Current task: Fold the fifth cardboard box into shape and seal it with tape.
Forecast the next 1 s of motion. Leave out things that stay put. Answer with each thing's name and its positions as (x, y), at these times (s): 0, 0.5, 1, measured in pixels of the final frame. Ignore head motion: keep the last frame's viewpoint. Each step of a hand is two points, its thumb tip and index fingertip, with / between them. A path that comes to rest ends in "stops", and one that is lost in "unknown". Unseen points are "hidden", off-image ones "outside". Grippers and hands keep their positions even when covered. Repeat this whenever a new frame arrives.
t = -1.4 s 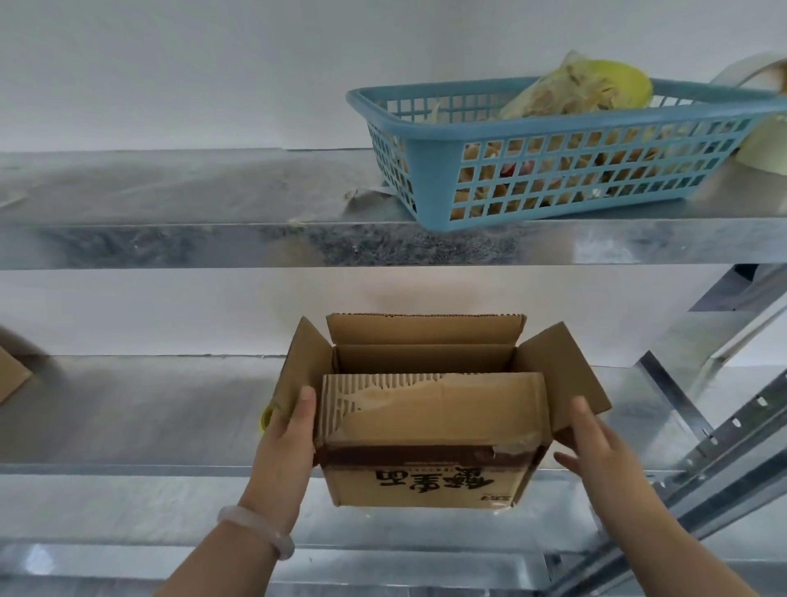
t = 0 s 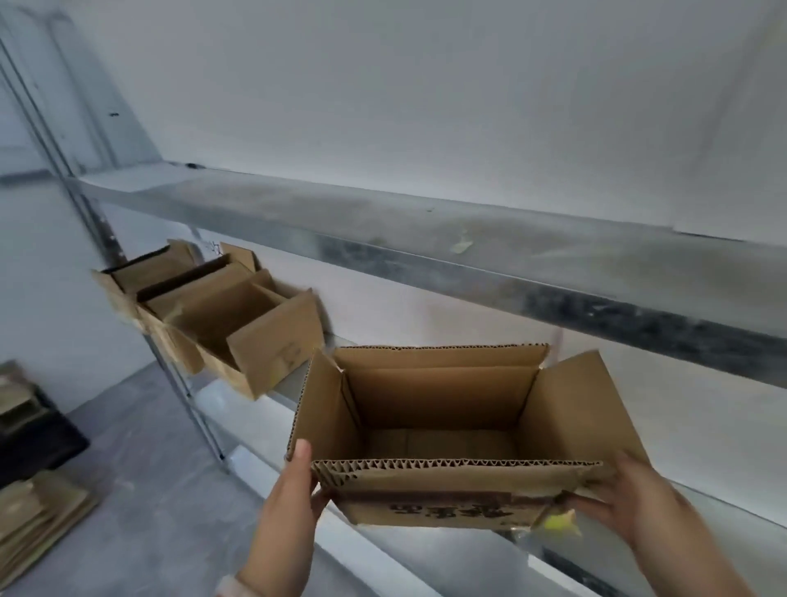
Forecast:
open brown cardboard box with printed characters: (453, 441) (298, 369) (283, 344)
left hand: (303, 436)/(321, 434) (196, 382)/(213, 400) (217, 356)/(228, 354)
right hand: (600, 451)/(577, 453) (392, 328)/(377, 333) (321, 360)/(333, 344)

